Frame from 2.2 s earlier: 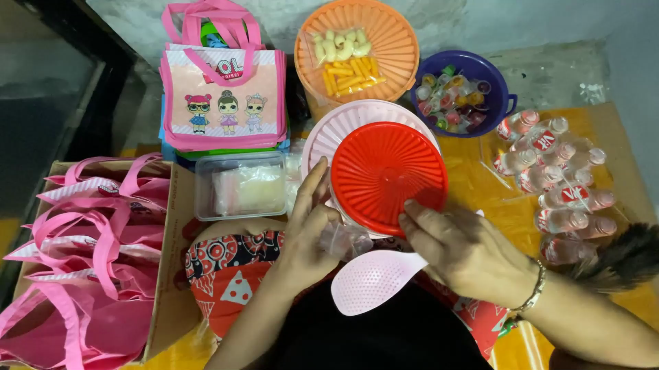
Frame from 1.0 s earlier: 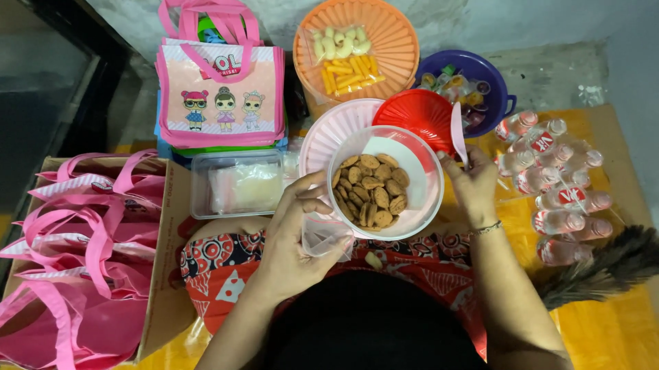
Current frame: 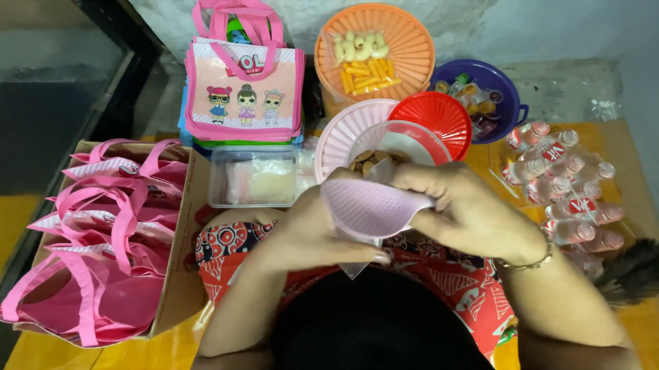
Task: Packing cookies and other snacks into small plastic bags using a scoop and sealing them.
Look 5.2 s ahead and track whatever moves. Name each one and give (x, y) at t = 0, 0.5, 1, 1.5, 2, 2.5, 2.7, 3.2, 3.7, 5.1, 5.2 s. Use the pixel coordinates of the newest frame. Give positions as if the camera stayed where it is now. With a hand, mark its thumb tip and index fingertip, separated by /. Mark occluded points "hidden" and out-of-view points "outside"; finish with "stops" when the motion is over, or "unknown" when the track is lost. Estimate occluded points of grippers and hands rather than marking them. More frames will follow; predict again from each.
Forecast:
clear plastic cookie tub: (399, 159) (399, 159) (399, 159) (396, 165) (406, 187) (424, 184) (424, 185) (418, 185) (423, 182) (422, 180) (425, 185)
pink plastic scoop: (379, 209) (388, 203) (336, 219) (446, 162) (438, 200) (457, 216) hidden hidden hidden (442, 219) (445, 214)
small clear zip bag: (366, 231) (342, 205) (338, 175) (333, 145) (380, 175) (455, 211) (468, 219) (475, 226) (475, 223) (436, 179) (423, 172)
left hand: (384, 260)/(371, 191) (335, 214)/(333, 211) (357, 193)/(350, 163) (363, 159)/(342, 139) (400, 187)/(383, 149) (441, 190)/(447, 172) (457, 195)/(459, 181) (452, 201)/(466, 182) (451, 195)/(465, 180) (409, 182)/(423, 147) (417, 172)/(415, 142)
right hand: (399, 210)/(399, 211) (419, 202)/(410, 202) (359, 224)/(351, 189) (498, 190)/(480, 158) (466, 226)/(464, 205) (457, 246)/(465, 234) (463, 255)/(462, 237) (483, 265)/(482, 255) (467, 260)/(462, 234) (454, 238)/(449, 220) (463, 235)/(459, 217)

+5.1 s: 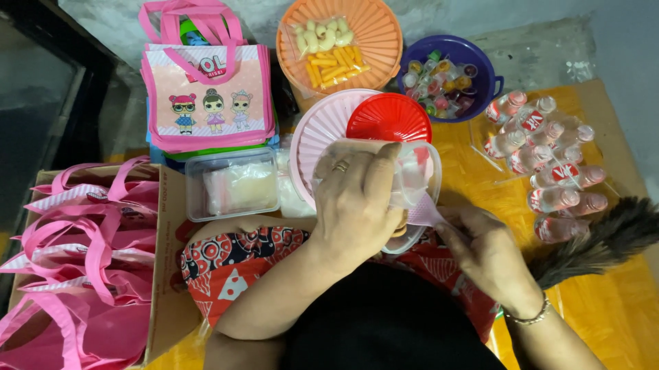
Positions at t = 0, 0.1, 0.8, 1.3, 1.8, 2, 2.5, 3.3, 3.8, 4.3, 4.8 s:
clear plastic cookie tub: (389, 187) (394, 191) (376, 178) (383, 180) (392, 187) (380, 176) (375, 173) (407, 198) (403, 196) (407, 191) (385, 163)
pink plastic scoop: (424, 211) (427, 205) (402, 177) (401, 158) (429, 170) (434, 175) (428, 193) (416, 194) (418, 210) (411, 209) (446, 156)
small clear zip bag: (410, 177) (395, 171) (320, 144) (341, 160) (371, 180) (395, 208) (414, 208) (386, 173) (378, 166) (394, 154) (387, 172)
left hand: (383, 182)/(392, 145) (390, 170)/(383, 140) (342, 151)/(330, 132) (355, 165)/(346, 140) (380, 178)/(367, 145) (378, 182)/(380, 175) (400, 181)/(405, 175) (398, 170)/(391, 150) (401, 170)/(384, 145) (404, 161)/(400, 134) (390, 155)/(373, 145)
right hand: (438, 229)/(432, 211) (447, 226)/(442, 206) (434, 196)/(424, 173) (437, 177)/(425, 160) (474, 184)/(467, 197) (447, 191)/(484, 213) (439, 204)/(461, 203) (480, 201)/(454, 195) (459, 215)/(446, 203) (468, 220)/(439, 205) (503, 197)/(480, 166)

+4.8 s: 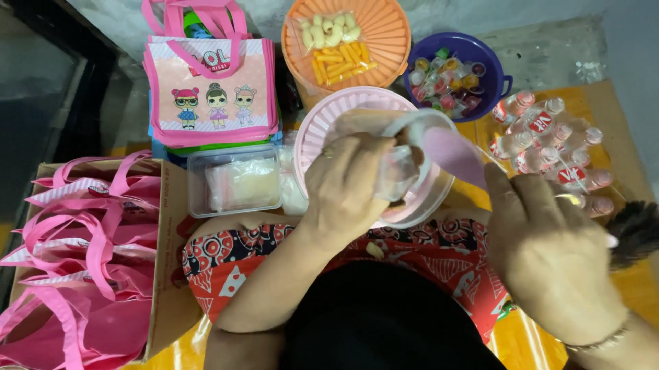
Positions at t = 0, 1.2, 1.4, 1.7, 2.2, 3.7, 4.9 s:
clear plastic cookie tub: (396, 164) (375, 135) (385, 140) (404, 160) (378, 168) stops
pink plastic scoop: (456, 157) (421, 157) (427, 170) (438, 173) (435, 167) (329, 179) (420, 134)
small clear zip bag: (396, 173) (383, 166) (397, 166) (375, 160) (309, 145) (323, 186) (324, 146)
left hand: (400, 156)/(383, 145) (378, 134)/(375, 132) (395, 144)/(391, 134) (375, 144)/(373, 136) (331, 150)/(321, 132) (345, 209)/(308, 155) (348, 163)/(332, 134)
right hand: (513, 200)/(491, 168) (451, 187)/(453, 166) (452, 195)/(449, 173) (478, 207)/(471, 186) (486, 194)/(475, 172) (405, 192)/(387, 179) (474, 149)/(464, 138)

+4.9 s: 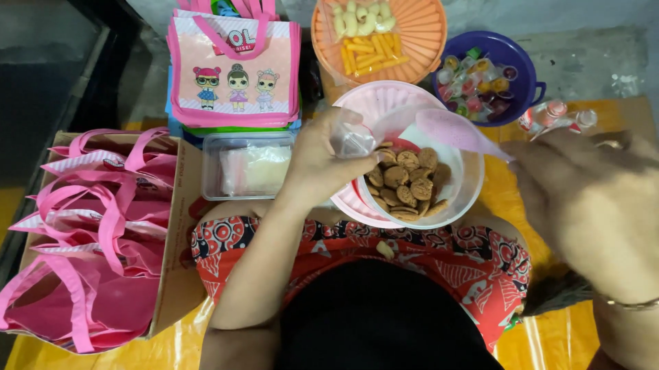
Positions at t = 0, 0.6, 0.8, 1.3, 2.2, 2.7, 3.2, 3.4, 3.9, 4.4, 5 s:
clear plastic cookie tub: (418, 169) (418, 188) (420, 187) (426, 192) (426, 193) (432, 196) (426, 187) (415, 177) (408, 171) stops
pink plastic scoop: (458, 134) (442, 157) (447, 163) (444, 166) (441, 176) (444, 183) (441, 175) (445, 169) (469, 157) (441, 164) (415, 163)
small clear zip bag: (352, 137) (385, 169) (389, 170) (399, 177) (402, 180) (416, 167) (402, 155) (368, 140) (355, 150) (368, 173) (352, 215)
left hand: (376, 157)/(361, 125) (386, 170)/(382, 142) (389, 171)/(386, 140) (406, 178)/(400, 144) (420, 179)/(407, 145) (398, 175)/(420, 137) (411, 161)/(406, 122) (395, 144)/(375, 114) (384, 164)/(346, 121) (390, 199)/(354, 151) (357, 207)/(374, 159)
right hand: (515, 155)/(506, 141) (485, 187)/(468, 176) (499, 205)/(486, 194) (482, 192)/(481, 190) (489, 209)/(481, 200) (484, 204)/(484, 190) (484, 200)/(482, 182) (501, 193)/(500, 175) (548, 171)/(543, 144) (513, 172)/(500, 154) (486, 141)/(458, 123)

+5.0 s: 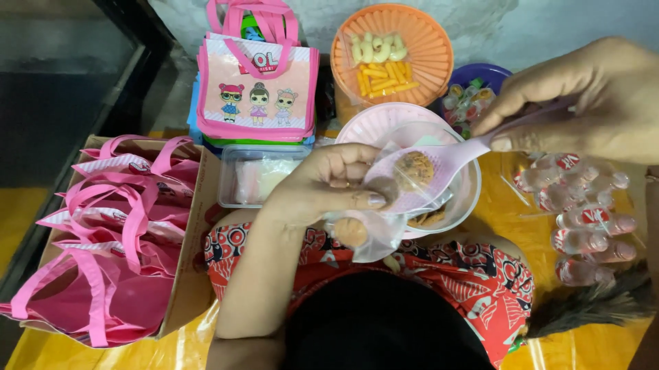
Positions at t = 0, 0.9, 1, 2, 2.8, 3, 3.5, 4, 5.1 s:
pink plastic scoop: (432, 170) (436, 183) (439, 181) (507, 191) (436, 209) (441, 212) (445, 263) (436, 225) (430, 199)
small clear zip bag: (373, 216) (394, 210) (398, 209) (402, 202) (438, 150) (438, 150) (438, 173) (418, 125) (450, 150)
left hand: (378, 207)/(393, 166) (390, 225)/(406, 180) (394, 216)/(405, 184) (417, 200)/(424, 175) (407, 221)/(410, 215) (407, 217)/(406, 210) (402, 218)/(417, 195) (401, 188)/(399, 169) (406, 218)/(388, 221)
right hand: (496, 151)/(472, 135) (489, 177)/(472, 166) (508, 180)/(487, 164) (580, 201)/(559, 144) (487, 174)/(483, 168) (520, 178)/(500, 174) (494, 212)/(482, 213) (439, 209)/(448, 173) (470, 180)/(491, 176)

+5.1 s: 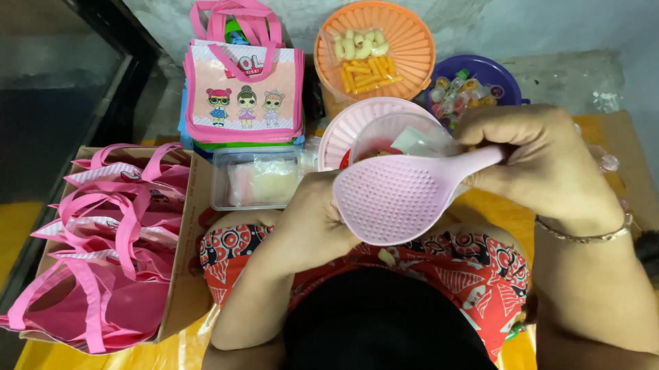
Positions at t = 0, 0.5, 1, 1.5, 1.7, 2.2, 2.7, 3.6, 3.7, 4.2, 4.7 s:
pink plastic scoop: (407, 193) (393, 182) (397, 191) (400, 210) (409, 227) (408, 223) (412, 216) (398, 231) (399, 206) (432, 159) (415, 170)
small clear zip bag: (422, 144) (437, 128) (445, 124) (429, 159) (427, 175) (422, 186) (418, 224) (396, 183) (361, 209) (331, 145) (363, 144)
left hand: (383, 213)/(366, 218) (384, 209)/(388, 153) (386, 204)/(383, 142) (384, 228)/(386, 195) (384, 221)/(372, 220) (380, 233)/(377, 215) (388, 231)/(390, 205) (354, 244)/(355, 221) (335, 236)/(338, 217) (313, 172)/(311, 168) (332, 165)/(334, 149)
right hand: (443, 173)/(463, 167) (470, 151)/(467, 140) (482, 160)/(479, 146) (463, 194)/(465, 189) (466, 211)/(468, 204) (454, 216)/(452, 198) (453, 206)/(449, 199) (439, 246)/(437, 197) (465, 214)/(457, 177) (479, 176)/(478, 163) (446, 185)/(450, 173)

